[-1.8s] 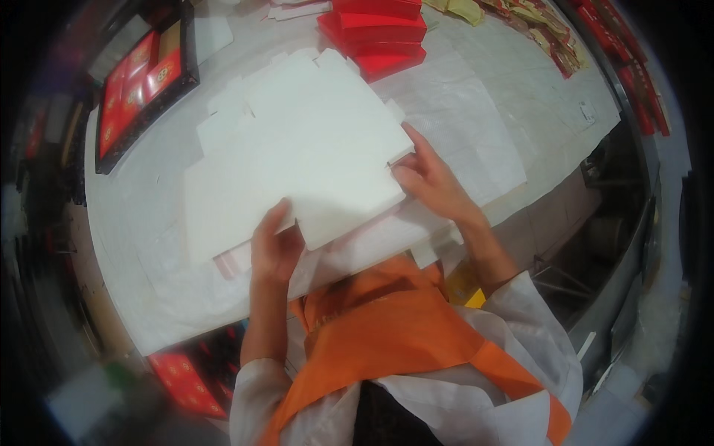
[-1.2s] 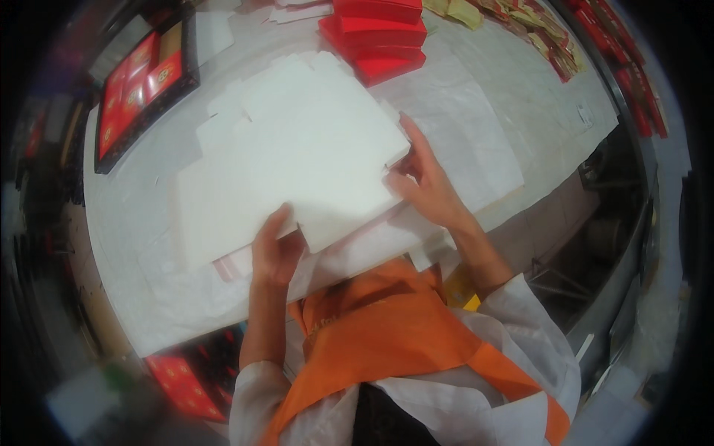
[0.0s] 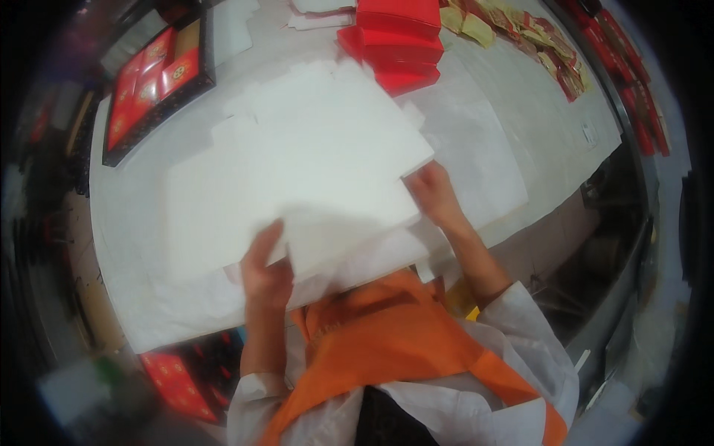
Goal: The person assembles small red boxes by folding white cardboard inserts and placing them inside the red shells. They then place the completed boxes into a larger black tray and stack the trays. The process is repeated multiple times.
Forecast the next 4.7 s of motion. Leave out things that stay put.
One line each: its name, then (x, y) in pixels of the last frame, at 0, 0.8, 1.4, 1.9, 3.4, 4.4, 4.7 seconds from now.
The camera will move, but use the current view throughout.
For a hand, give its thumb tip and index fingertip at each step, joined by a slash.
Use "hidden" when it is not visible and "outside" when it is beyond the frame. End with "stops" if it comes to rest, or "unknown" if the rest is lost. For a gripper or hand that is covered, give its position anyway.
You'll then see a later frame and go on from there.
red and white folding cardboard box: (307, 178) (330, 242) (346, 237) (338, 263) (322, 268) (314, 269) (313, 270)
left hand: (279, 235)/(278, 219) (237, 310)/(198, 238) (304, 236)/(288, 227) (314, 262)/(306, 242) (294, 262)/(294, 254) (286, 263)/(287, 253) (286, 265)/(287, 254)
right hand: (404, 173)/(403, 148) (439, 165)/(432, 135) (380, 181)/(364, 181) (341, 212)/(326, 214) (320, 227)/(307, 224) (340, 232)/(309, 223) (340, 234)/(310, 226)

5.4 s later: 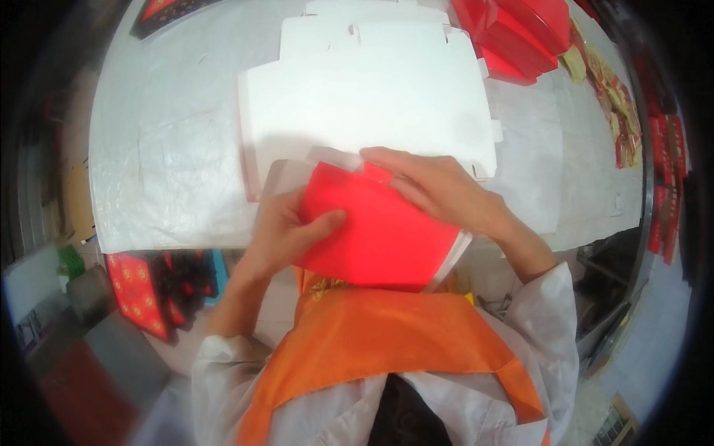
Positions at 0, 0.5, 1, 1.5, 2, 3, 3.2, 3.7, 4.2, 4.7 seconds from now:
red and white folding cardboard box: (371, 226) (378, 226) (378, 225) (380, 232) (388, 241) (396, 241) (398, 240) (397, 241) (399, 243) (395, 247)
left hand: (343, 214)/(342, 197) (339, 210)/(340, 194) (342, 212)/(346, 198) (353, 221)/(327, 172) (349, 232)/(333, 205) (367, 219)/(358, 192) (368, 215)/(357, 193) (370, 215)/(363, 194) (374, 217)/(365, 200) (373, 221)/(364, 207)
right hand: (396, 182)/(371, 154) (402, 183)/(379, 165) (408, 182)/(386, 166) (409, 195)/(384, 180) (417, 200)/(395, 183) (413, 207)/(383, 186) (421, 206)/(391, 185) (416, 204)/(389, 190) (420, 211)/(391, 197) (419, 220)/(392, 206)

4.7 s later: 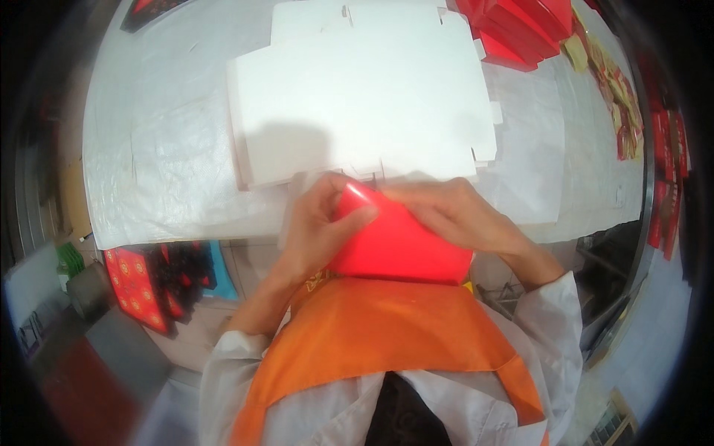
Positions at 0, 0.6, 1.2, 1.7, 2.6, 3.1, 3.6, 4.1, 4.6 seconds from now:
red and white folding cardboard box: (394, 235) (392, 231) (377, 93) (323, 38) (302, 52) (311, 54) (297, 56) (293, 60) (396, 120)
left hand: (370, 207)/(361, 193) (356, 201)/(351, 183) outside (395, 133)/(385, 97) (372, 126)/(371, 107) (371, 131)/(366, 108) (367, 127)/(355, 100) (365, 132)/(350, 103) (399, 235)/(402, 213)
right hand: (419, 206)/(390, 192) (420, 199)/(392, 192) (436, 136)/(445, 77) (409, 91)/(417, 43) (408, 95)/(399, 52) (406, 105)/(395, 65) (403, 119)/(396, 77) (388, 133)/(385, 84) (455, 103)/(480, 59)

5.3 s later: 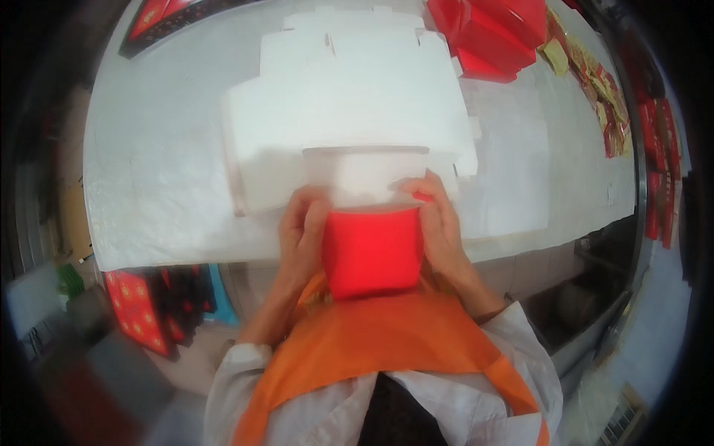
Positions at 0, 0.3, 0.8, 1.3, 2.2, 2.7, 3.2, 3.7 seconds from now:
left hand: (317, 202)/(325, 205) (327, 211)/(314, 206) (343, 200)/(338, 187) (327, 200)/(334, 199) (327, 201)/(334, 203) (373, 213)/(374, 205) (377, 211)/(377, 204) (353, 227)/(351, 185)
right hand: (419, 202)/(407, 188) (423, 191)/(426, 189) (420, 185)/(418, 175) (430, 181)/(408, 176) (421, 183)/(403, 181) (418, 181)/(394, 180) (410, 189)/(386, 189) (398, 223)/(386, 186)

